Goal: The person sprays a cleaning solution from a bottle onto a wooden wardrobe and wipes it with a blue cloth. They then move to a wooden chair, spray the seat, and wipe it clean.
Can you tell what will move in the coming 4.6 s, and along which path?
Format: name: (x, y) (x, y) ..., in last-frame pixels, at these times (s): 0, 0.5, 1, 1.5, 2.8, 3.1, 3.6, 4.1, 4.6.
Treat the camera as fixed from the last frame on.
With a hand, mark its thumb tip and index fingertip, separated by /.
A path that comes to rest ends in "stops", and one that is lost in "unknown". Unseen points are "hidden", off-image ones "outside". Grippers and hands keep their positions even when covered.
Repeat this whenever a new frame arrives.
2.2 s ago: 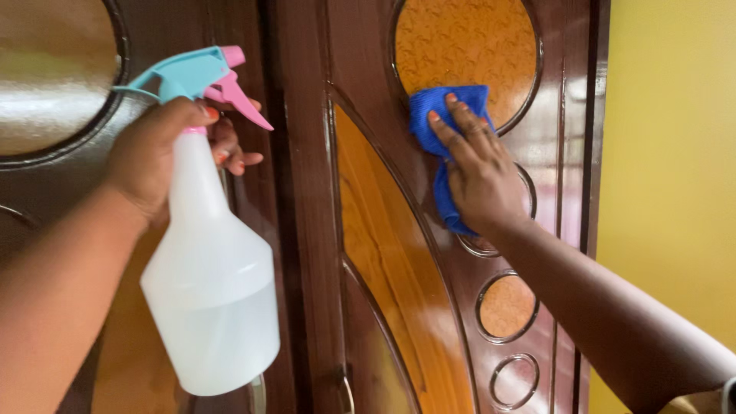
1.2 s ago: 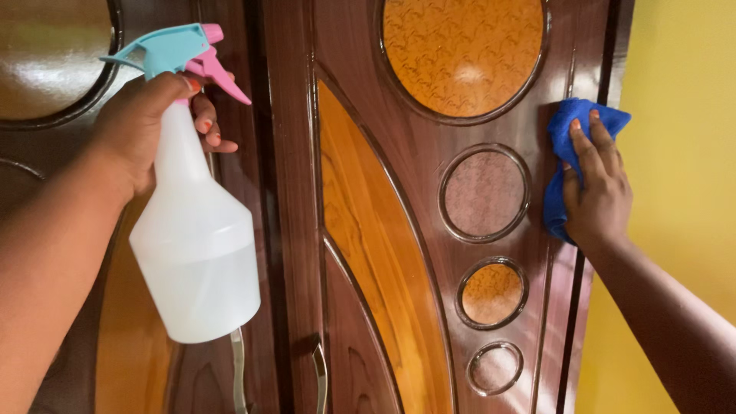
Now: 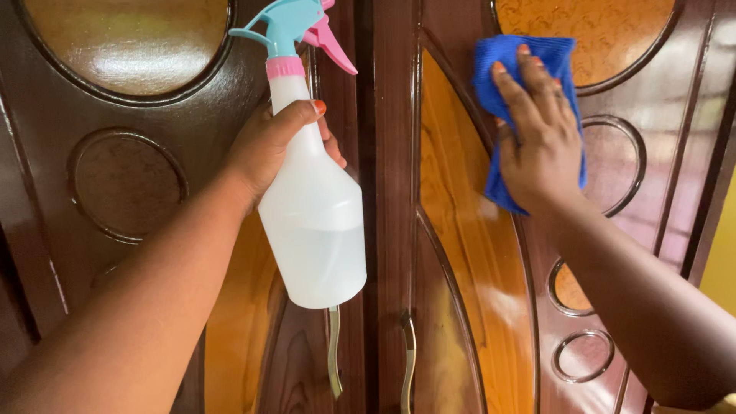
white spray bottle with blue and pink trigger: (308, 175) (308, 176) (307, 177) (306, 178) (292, 182) (296, 185) (301, 187) (301, 184) (299, 191)
blue cloth: (530, 113) (420, 189) (424, 214) (494, 198) (699, 209) (676, 209) (569, 199) (466, 188) (433, 233)
left hand: (315, 107)/(322, 128) (316, 107)/(322, 133) (312, 105)/(319, 129) (310, 108)/(319, 134) (293, 115)/(302, 141) (298, 112)/(306, 136) (301, 112)/(309, 134) stops
right hand: (505, 122)/(498, 66) (412, 206)/(371, 171) (416, 231)/(373, 198) (486, 208)/(461, 169) (687, 220)/(698, 180) (663, 222)/(671, 179) (556, 213)/(543, 169) (463, 208)/(427, 165) (432, 250)/(382, 235)

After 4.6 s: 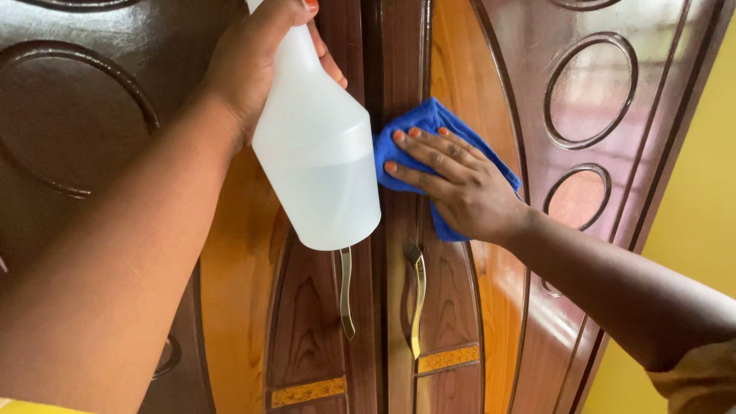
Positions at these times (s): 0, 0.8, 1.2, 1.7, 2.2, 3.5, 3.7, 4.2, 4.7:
white spray bottle with blue and pink trigger: (308, 115) (308, 114) (301, 115) (299, 116) (282, 119) (303, 128) (303, 126) (300, 125) (304, 152)
blue cloth: (444, 161) (478, 216) (552, 186) (630, 167) (628, 207) (446, 234) (457, 233) (566, 224) (610, 215)
left hand: (309, 7)/(319, 46) (297, 11)/(308, 49) (292, 11)/(306, 45) (291, 18)/(295, 50) (266, 25)/(280, 70) (309, 48)/(310, 75) (310, 50)/(308, 75) (320, 59)/(314, 76) (318, 106)/(306, 111)
right hand: (441, 180)/(391, 167) (477, 242)/(436, 234) (544, 204)/(514, 191) (619, 187)/(614, 155) (612, 215)/(628, 181) (445, 249)/(405, 233) (460, 249)/(420, 232) (559, 238)/(535, 219) (603, 226)/(592, 205)

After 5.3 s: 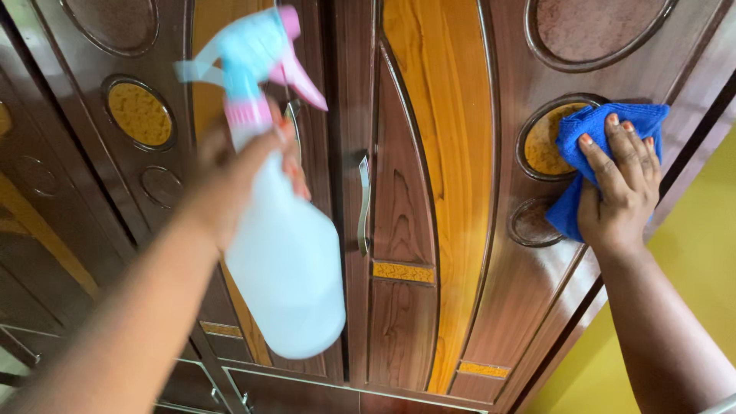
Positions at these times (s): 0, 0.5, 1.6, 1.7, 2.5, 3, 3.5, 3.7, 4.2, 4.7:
white spray bottle with blue and pink trigger: (276, 213) (345, 365) (331, 384) (330, 383) (303, 374) (290, 373) (314, 372) (322, 370) (321, 365) (293, 359)
blue cloth: (605, 159) (605, 161) (591, 179) (590, 179) (456, 171) (414, 209) (504, 193) (551, 189) (605, 191) (504, 149)
left hand: (288, 133)/(282, 124) (355, 291)/(370, 298) (311, 299)/(361, 296) (312, 302)/(361, 295) (283, 305)/(336, 296) (271, 307)/(323, 296) (297, 314)/(346, 301) (308, 315)/(355, 302) (308, 310)/(354, 301) (280, 309)/(326, 297)
right hand: (596, 175)/(584, 148) (594, 177)/(588, 145) (583, 194)/(582, 156) (582, 198)/(581, 158) (446, 180)/(435, 144) (403, 216)/(382, 189) (497, 204)/(486, 171) (540, 200)/(536, 164) (589, 201)/(613, 164) (484, 164)/(485, 116)

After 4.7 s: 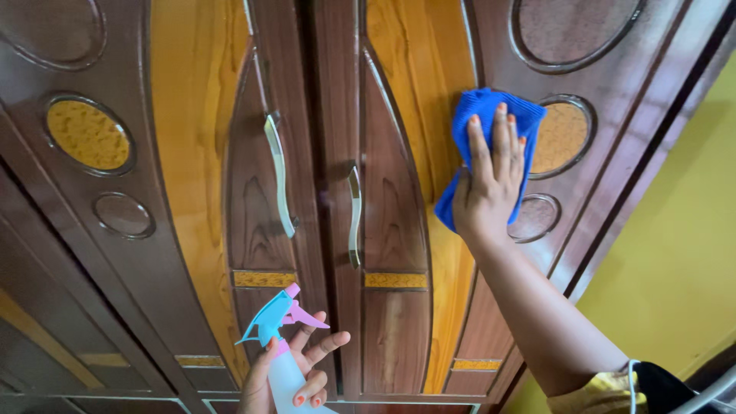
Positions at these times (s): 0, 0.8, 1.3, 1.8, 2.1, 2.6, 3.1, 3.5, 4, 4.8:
white spray bottle with blue and pink trigger: (292, 390) (262, 407) (294, 406) (307, 397) (286, 393) (243, 384) (210, 380) (191, 379) (196, 369) (209, 368)
blue cloth: (492, 152) (401, 223) (438, 250) (495, 229) (436, 221) (405, 155) (383, 199) (382, 236) (349, 199) (388, 239)
left hand: (273, 338)/(320, 317) (240, 352)/(289, 327) (272, 349)/(319, 326) (290, 342)/(333, 321) (265, 339)/(311, 316) (224, 331)/(274, 309) (201, 329)/(251, 310) (181, 330)/(234, 313) (185, 320)/(240, 305) (202, 325)/(253, 309)
right hand: (472, 167)/(473, 120) (390, 232)/(370, 204) (431, 260)/(407, 236) (491, 236)/(479, 207) (434, 231)/(416, 201) (348, 157)/(341, 148) (324, 226)/(336, 218) (331, 260)/(335, 247) (360, 206)/(333, 184) (378, 250)/(362, 219)

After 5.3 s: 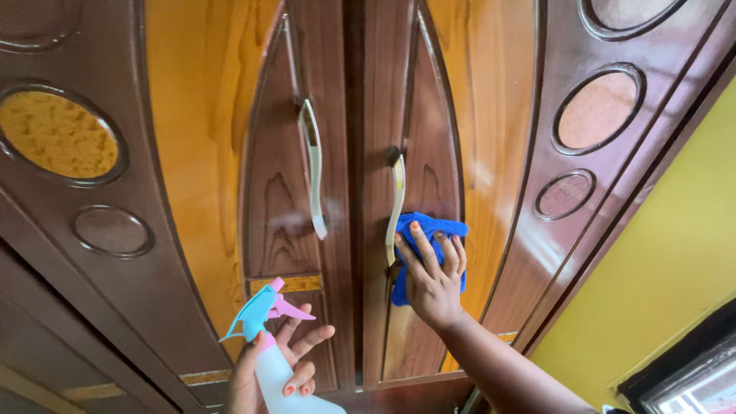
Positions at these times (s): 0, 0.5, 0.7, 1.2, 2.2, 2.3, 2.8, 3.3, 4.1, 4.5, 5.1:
white spray bottle with blue and pink trigger: (283, 385) (349, 376) (370, 381) (424, 407) (470, 411) (461, 413) outside outside outside outside outside
blue cloth: (429, 253) (515, 233) (549, 228) (580, 226) (567, 239) (561, 244) (486, 280) (410, 293) (438, 298) (491, 292) (552, 280)
left hand: (259, 335)/(305, 312) (326, 325)/(362, 304) (342, 328)/(376, 307) (389, 338)/(411, 320) (436, 339)/(455, 322) (426, 341)/(446, 325) (380, 363)/(399, 339) (331, 394)/(353, 363) (338, 388)/(359, 358) (373, 367)/(393, 343) (394, 356)/(414, 337)
right hand: (412, 263)/(397, 238) (507, 241)/(492, 221) (545, 234)/(533, 213) (573, 232)/(567, 213) (559, 249)/(551, 225) (551, 254)/(544, 231) (473, 286)/(460, 270) (404, 310)/(377, 292) (434, 317)/(405, 304) (484, 302)/(462, 291) (546, 290)/(533, 276)

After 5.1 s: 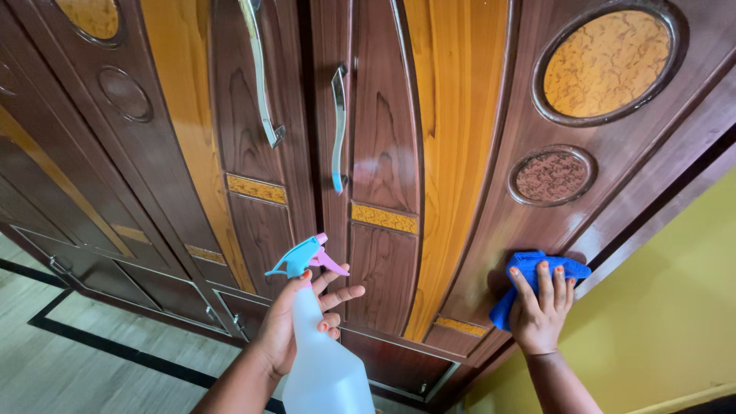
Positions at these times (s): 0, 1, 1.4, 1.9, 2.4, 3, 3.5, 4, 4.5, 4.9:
white spray bottle with blue and pink trigger: (320, 345) (290, 348) (263, 345) (229, 350) (258, 353) (303, 357) (313, 355) (297, 357) (267, 358) (243, 359)
blue cloth: (535, 283) (443, 271) (378, 254) (340, 256) (384, 269) (476, 294) (504, 310) (473, 304) (415, 287) (362, 282)
left hand: (305, 273)/(343, 271) (271, 274)/(309, 270) (241, 275)/(281, 269) (200, 283)/(244, 270) (232, 281)/(273, 273) (286, 282)/(323, 278) (295, 280)/(332, 276) (277, 280)/(316, 275) (242, 286)/(282, 279) (214, 286)/(256, 276)
right hand: (525, 292)/(513, 271) (431, 278)/(415, 255) (369, 272)/(341, 245) (332, 277)/(303, 255) (380, 289)/(350, 266) (469, 305)/(450, 280) (496, 320)/(478, 295) (459, 316)/(439, 288) (409, 304)/(376, 279) (358, 300)/(325, 282)

